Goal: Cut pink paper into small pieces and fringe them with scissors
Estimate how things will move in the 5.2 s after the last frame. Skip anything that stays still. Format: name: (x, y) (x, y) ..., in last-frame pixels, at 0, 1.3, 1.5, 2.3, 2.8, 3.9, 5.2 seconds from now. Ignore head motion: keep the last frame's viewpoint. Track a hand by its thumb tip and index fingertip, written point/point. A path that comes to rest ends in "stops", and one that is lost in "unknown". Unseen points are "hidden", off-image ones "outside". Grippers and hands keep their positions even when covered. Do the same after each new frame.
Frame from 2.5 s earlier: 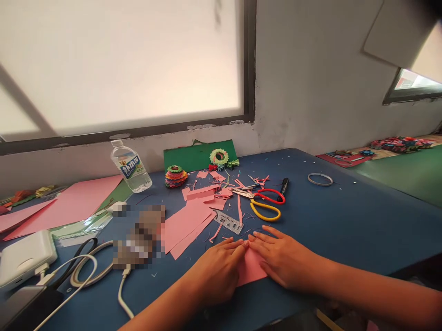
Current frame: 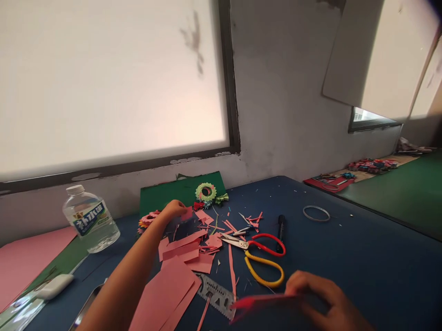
folded pink paper sheet: hidden (217, 324) outside outside outside outside outside
small pink paper piece: (186, 214) (198, 325) outside outside outside outside outside
left hand: (192, 206)/(191, 205) (194, 313)/(194, 306) (199, 320)/(197, 319) outside outside outside (203, 325)/(207, 317)

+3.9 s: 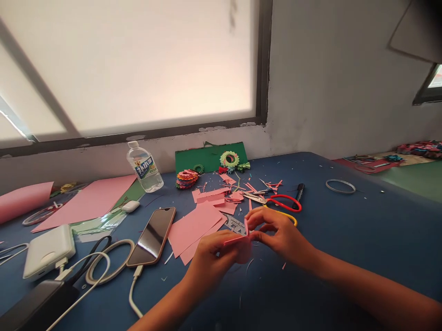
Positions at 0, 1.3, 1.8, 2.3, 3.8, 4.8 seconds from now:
folded pink paper sheet: (239, 248) (241, 247) (241, 254) (244, 254) (230, 240) (243, 257)
small pink paper piece: (235, 243) (241, 239) (242, 242) (244, 241) (254, 220) (252, 225)
left hand: (243, 245)/(249, 250) (234, 230)/(236, 228) (235, 233)/(237, 225) (237, 234)/(238, 222) (225, 225)/(225, 219) (238, 239)/(237, 233)
right hand: (249, 234)/(248, 223) (248, 230)/(237, 222) (247, 232)/(234, 228) (249, 231)/(235, 225) (253, 213)/(248, 208) (247, 234)/(241, 246)

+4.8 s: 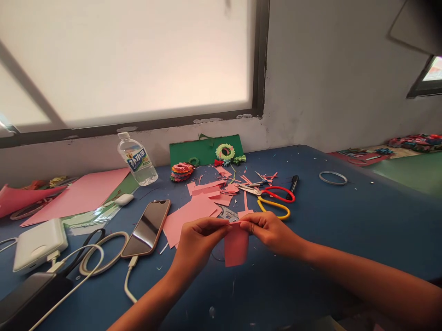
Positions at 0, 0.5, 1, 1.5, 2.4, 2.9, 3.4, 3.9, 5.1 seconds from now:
folded pink paper sheet: (236, 246) (237, 243) (239, 243) (236, 247) (229, 231) (223, 229) (231, 237) (238, 243) (230, 234)
small pink paper piece: (245, 214) (245, 214) (245, 214) (245, 214) (245, 214) (246, 218) (241, 226) (237, 235) (229, 226)
left hand: (232, 229)/(231, 223) (232, 227)/(235, 225) (233, 229)/(236, 226) (233, 232)/(239, 234) (224, 217)/(226, 215) (221, 213)/(221, 214) (221, 222)/(232, 214) (239, 228)/(246, 218) (224, 218)/(229, 210)
right hand: (240, 223)/(235, 235) (240, 224)/(234, 230) (237, 229)/(234, 240) (238, 236)/(234, 246) (241, 234)/(224, 229) (248, 226)/(240, 207) (241, 217)/(244, 213) (238, 227)/(241, 219) (266, 190)/(271, 191)

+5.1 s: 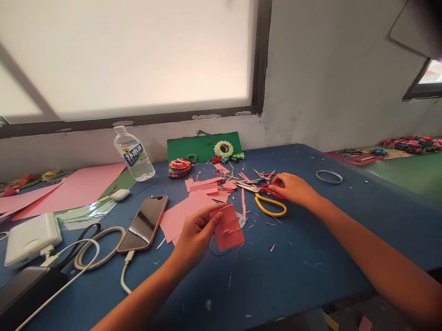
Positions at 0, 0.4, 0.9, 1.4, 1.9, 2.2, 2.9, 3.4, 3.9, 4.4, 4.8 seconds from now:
folded pink paper sheet: (228, 229) (223, 223) (230, 231) (232, 231) (234, 233) (245, 243) (251, 256) (236, 231) (229, 221) stops
small pink paper piece: (227, 221) (221, 216) (229, 223) (231, 223) (232, 225) (239, 238) (240, 252) (228, 227) (219, 220) hidden hidden
scissors with red and yellow handles: (264, 195) (264, 195) (264, 195) (264, 195) (264, 195) (264, 195) (264, 195) (264, 195) (260, 191) (260, 204) (261, 202)
left hand: (222, 213)/(227, 205) (217, 207)/(218, 196) (226, 214)/(228, 207) (227, 215)/(229, 208) (230, 216)/(231, 209) (233, 237)/(238, 231) (241, 256)/(251, 259) (236, 235)/(239, 232) (228, 226)/(228, 209) (228, 229)/(230, 212) (228, 229)/(231, 212)
right hand: (264, 186)/(269, 188) (263, 200)/(272, 194) (235, 221)/(237, 230) (238, 219)/(240, 231) (239, 219)/(241, 231) (244, 230)/(250, 239) (241, 239)/(247, 244) (264, 195)/(266, 196) (262, 196)/(263, 190) (241, 222)/(248, 211) (241, 221)/(246, 212)

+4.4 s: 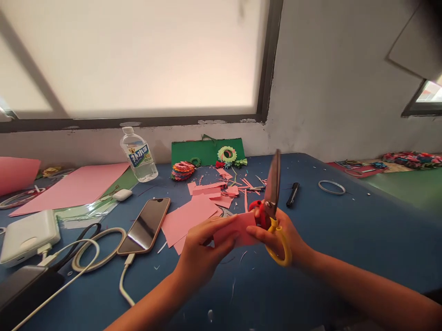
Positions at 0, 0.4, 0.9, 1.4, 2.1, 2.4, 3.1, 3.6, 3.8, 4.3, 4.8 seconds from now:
folded pink paper sheet: (235, 230) (235, 231) (231, 226) (203, 205) (205, 206) (206, 206) stops
scissors with red and yellow handles: (271, 211) (272, 209) (259, 219) (245, 233) (238, 238) stops
left hand: (234, 236)/(237, 218) (234, 235)/(237, 218) (228, 231)/(232, 217) (205, 208)/(196, 194) (206, 211)/(199, 197) (207, 210)/(199, 195) (208, 210)/(205, 205) stops
right hand: (249, 229)/(254, 218) (248, 228)/(252, 219) (253, 234)/(248, 226) (250, 261)/(238, 237) (240, 272)/(234, 242) (240, 272)/(234, 242) (235, 271)/(236, 244) (231, 255)/(241, 249) (232, 253)/(242, 250) (235, 250)/(240, 251) (233, 254)/(242, 253)

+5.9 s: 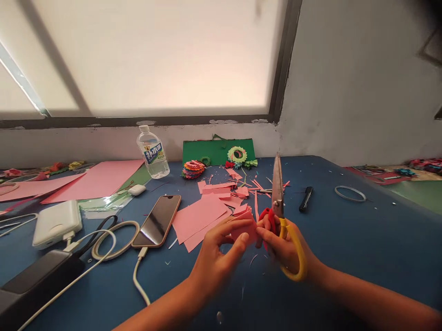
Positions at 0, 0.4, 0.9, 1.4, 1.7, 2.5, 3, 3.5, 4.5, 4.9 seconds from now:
folded pink paper sheet: (243, 228) (254, 237) (254, 259) (219, 203) (210, 199) (215, 204) (216, 206) (216, 205) (222, 208) (222, 209)
scissors with red and yellow handles: (280, 214) (279, 211) (269, 219) (261, 231) (256, 237) (256, 235) (255, 236) (255, 235) (256, 238) (259, 233)
left hand: (248, 234)/(256, 223) (250, 234)/(259, 232) (261, 261)/(267, 263) (230, 214)/(225, 202) (221, 206)/(215, 196) (227, 212)/(223, 203) (229, 212)/(224, 204) (229, 210)/(224, 202) (233, 216)/(229, 207) (234, 217)/(229, 208)
right hand: (257, 228)/(266, 234) (262, 228)/(274, 228) (262, 246)/(266, 240) (268, 265)/(251, 242) (268, 279)/(249, 246) (266, 276)/(250, 246) (250, 254)/(256, 252) (251, 251)/(257, 255) (251, 255)/(257, 257) (252, 251)/(259, 251)

